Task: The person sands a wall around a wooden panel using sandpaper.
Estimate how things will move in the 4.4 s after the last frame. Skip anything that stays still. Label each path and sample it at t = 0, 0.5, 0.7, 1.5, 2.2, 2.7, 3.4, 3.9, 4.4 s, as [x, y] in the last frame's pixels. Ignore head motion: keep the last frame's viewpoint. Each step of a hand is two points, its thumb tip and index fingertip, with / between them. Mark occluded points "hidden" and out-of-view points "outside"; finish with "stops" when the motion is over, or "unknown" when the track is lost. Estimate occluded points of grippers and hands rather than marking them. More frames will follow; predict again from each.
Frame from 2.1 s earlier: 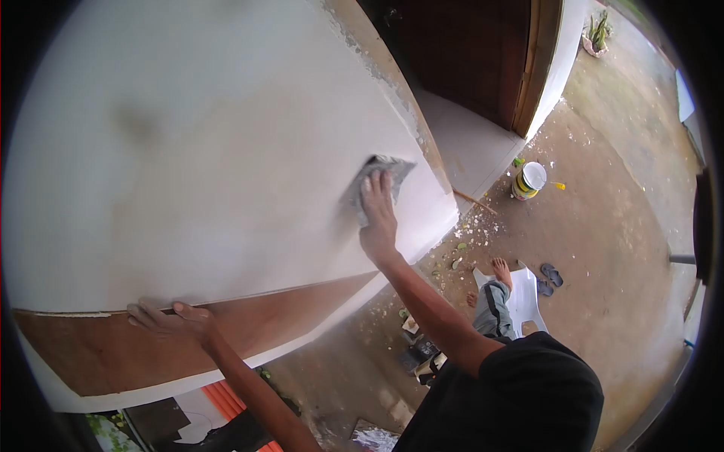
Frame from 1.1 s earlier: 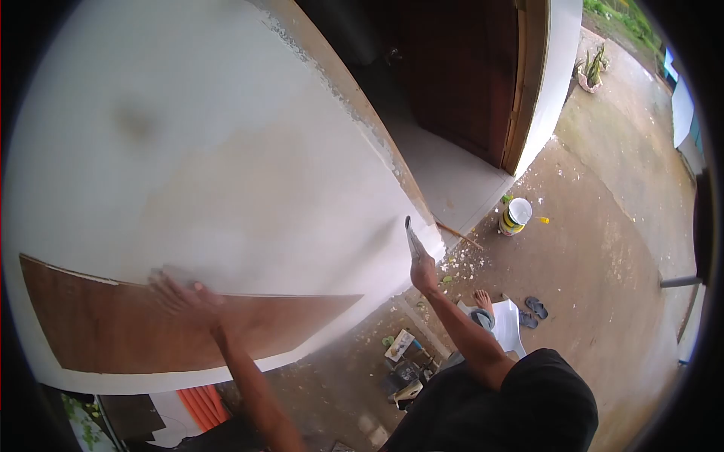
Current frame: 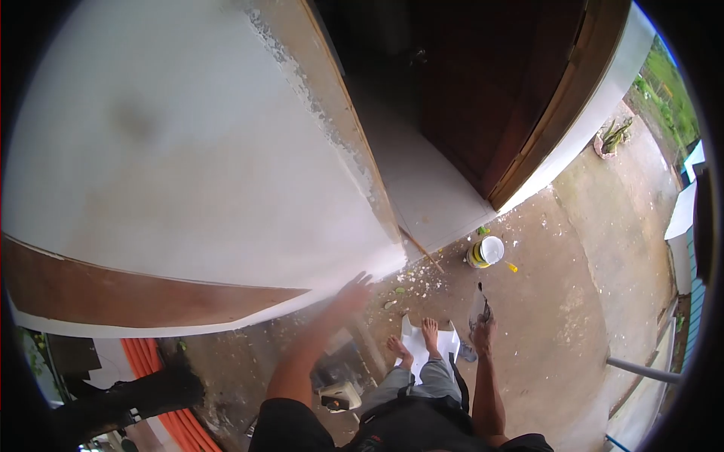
gray folded sandpaper: [480, 306] [446, 285] [386, 319] [154, 241] [225, 278] [115, 264] [128, 256] [143, 253] [193, 240]
left hand: [357, 289]/[368, 279] [373, 300]/[373, 288] [371, 323]/[366, 299] [187, 254]/[143, 249] [250, 284]/[207, 260] [143, 251]/[95, 246] [156, 236]/[111, 232] [178, 236]/[129, 228] [207, 227]/[159, 215]
right hand: [480, 315]/[484, 307] [452, 298]/[453, 288] [403, 317]/[398, 309] [336, 125]/[348, 96] [332, 129]/[337, 110] stops

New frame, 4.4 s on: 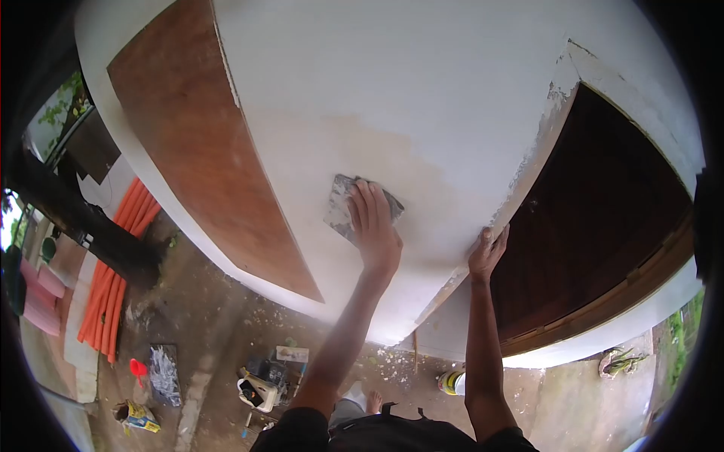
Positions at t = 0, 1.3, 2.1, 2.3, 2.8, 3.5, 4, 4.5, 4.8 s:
gray folded sandpaper: [362, 208] [413, 240] [387, 220] [402, 251] [395, 209] [410, 209] [413, 230] [355, 194] [356, 199]
left hand: [374, 210]/[361, 173] [425, 246]/[421, 210] [412, 242]/[402, 206] [414, 257]/[407, 223] [419, 232]/[409, 195] [441, 245]/[442, 214] [428, 241]/[433, 211] [379, 220]/[376, 182] [369, 218]/[354, 176]

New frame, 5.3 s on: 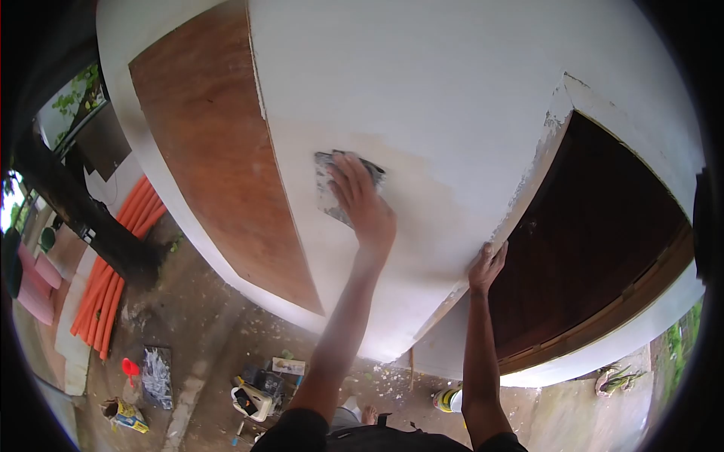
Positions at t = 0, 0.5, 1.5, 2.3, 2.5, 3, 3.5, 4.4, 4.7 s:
gray folded sandpaper: [347, 186] [336, 174] [371, 189] [370, 199] [345, 177] [361, 220] [390, 205] [263, 379] [255, 392]
left hand: [368, 196]/[348, 156] [367, 186]/[344, 144] [382, 200]/[376, 154] [382, 201]/[368, 158] [370, 185]/[351, 143] [372, 229]/[355, 189] [400, 227]/[404, 191] [265, 389]/[261, 372] [258, 402]/[252, 389]
right hand: [487, 244]/[492, 237] [488, 243]/[491, 237] [486, 243]/[498, 233] [486, 242]/[497, 230] [487, 243]/[494, 234] [487, 243]/[498, 233] [486, 243]/[497, 232] [369, 298]/[362, 288] [329, 270]/[321, 250]

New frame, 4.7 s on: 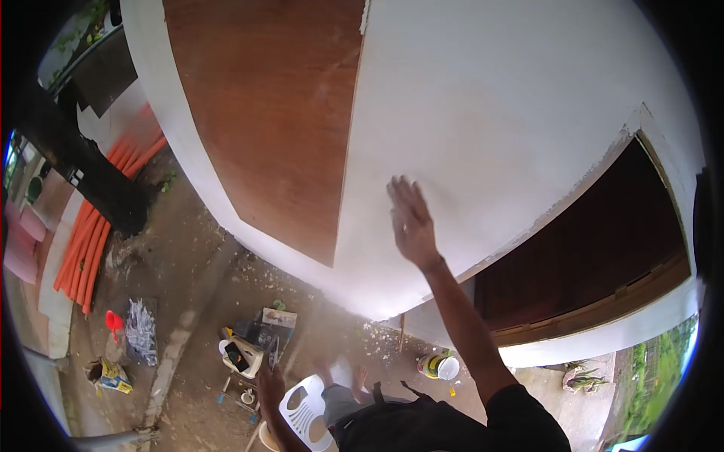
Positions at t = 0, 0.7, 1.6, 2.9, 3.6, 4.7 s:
gray folded sandpaper: [274, 354] hidden outside outside outside outside
left hand: [278, 366]/[269, 350] [287, 354]/[282, 342] outside outside outside outside
right hand: [395, 215]/[391, 191] [388, 333]/[388, 331] [545, 212]/[542, 201] stops

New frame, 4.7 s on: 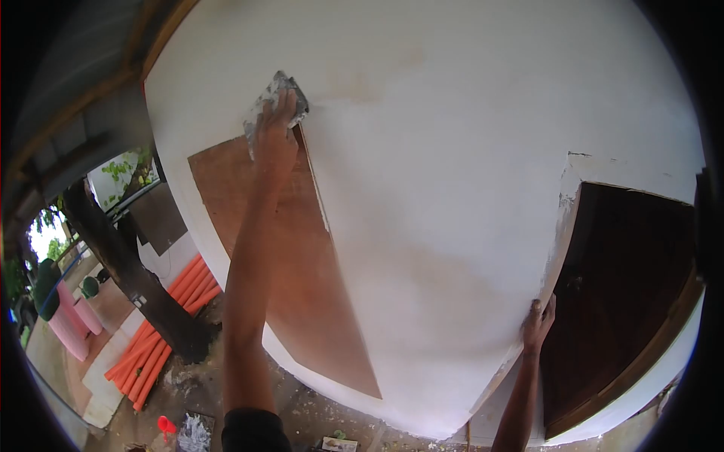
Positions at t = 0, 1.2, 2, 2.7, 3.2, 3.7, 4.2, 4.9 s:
gray folded sandpaper: [276, 110] [333, 79] [325, 11] [325, 1] [366, 39] [313, 0] [312, 13] [228, 88]
left hand: [284, 132]/[290, 96] [334, 100]/[357, 59] [345, 24]/outside [345, 10]/outside [364, 45]/[390, 12] [328, 11]/outside [326, 18]/outside [240, 91]/[243, 67]

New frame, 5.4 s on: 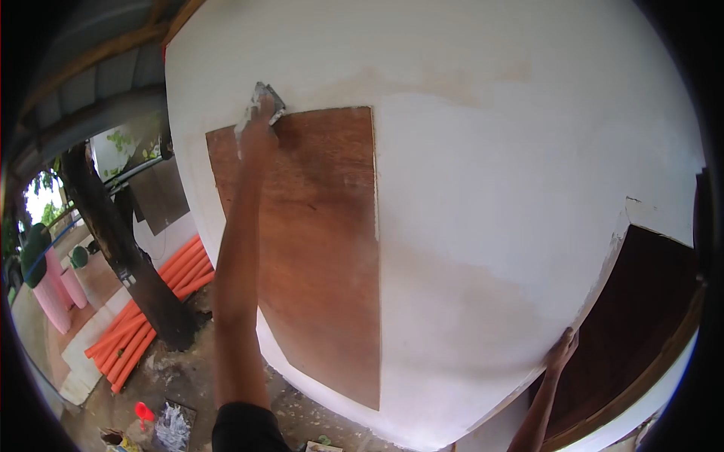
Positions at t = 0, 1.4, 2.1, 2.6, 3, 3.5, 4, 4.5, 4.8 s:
gray folded sandpaper: [260, 114] [262, 109] [287, 104] [303, 90] [359, 90] [365, 58] [422, 80] [417, 85] [403, 77]
left hand: [269, 128]/[277, 94] [270, 127]/[282, 94] [286, 132]/[296, 91] [316, 112]/[327, 71] [351, 109]/[372, 70] [378, 89]/[410, 49] [407, 101]/[453, 73] [406, 105]/[448, 78] [393, 99]/[437, 70]

